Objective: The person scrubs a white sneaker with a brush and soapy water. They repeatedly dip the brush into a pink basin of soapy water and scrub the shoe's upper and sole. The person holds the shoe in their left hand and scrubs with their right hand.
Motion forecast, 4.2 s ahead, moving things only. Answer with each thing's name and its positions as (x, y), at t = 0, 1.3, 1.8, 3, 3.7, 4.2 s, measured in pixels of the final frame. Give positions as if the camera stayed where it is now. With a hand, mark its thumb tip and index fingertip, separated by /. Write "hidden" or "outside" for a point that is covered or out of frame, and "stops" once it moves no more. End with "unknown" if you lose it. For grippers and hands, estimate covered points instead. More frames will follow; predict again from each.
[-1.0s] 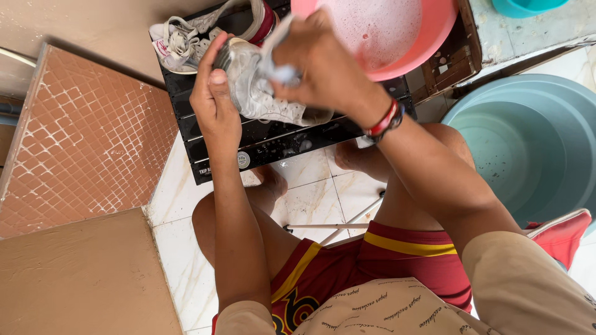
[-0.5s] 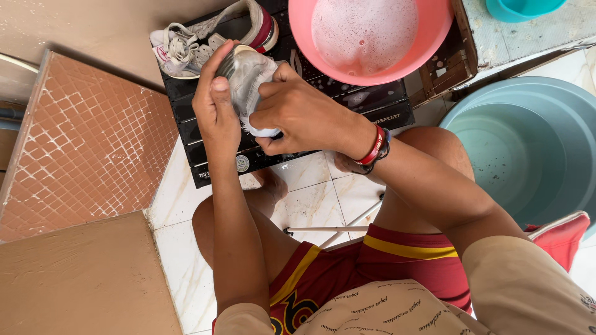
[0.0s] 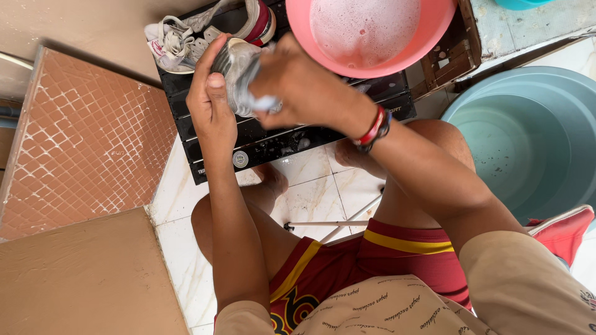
white sneaker without laces: (250, 82) (253, 91) (254, 97) stops
light blue scrub brush: (255, 89) hidden (244, 74) (242, 75) (262, 71) (247, 83)
left hand: (213, 77)/(225, 40) (187, 74)/(195, 53) (201, 77)/(209, 54) (201, 75)/(208, 56) stops

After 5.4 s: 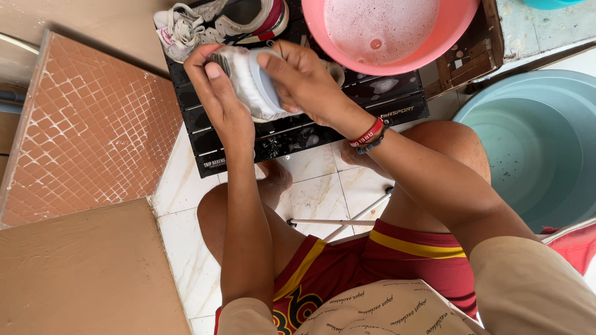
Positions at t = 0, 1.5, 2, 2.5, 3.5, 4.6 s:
light blue scrub brush: (261, 81) (261, 78) (252, 52) (259, 79) (277, 99) (265, 87)
left hand: (209, 68)/(219, 50) (212, 71)/(209, 47) (223, 76)/(223, 53) (220, 79)/(221, 53) (220, 76)/(223, 61) (228, 74)/(222, 65)
right hand: (262, 54)/(272, 70) (257, 66)/(272, 77) (244, 71)/(265, 71) (250, 103)/(272, 98) (272, 124)/(300, 114) (263, 59)/(278, 78)

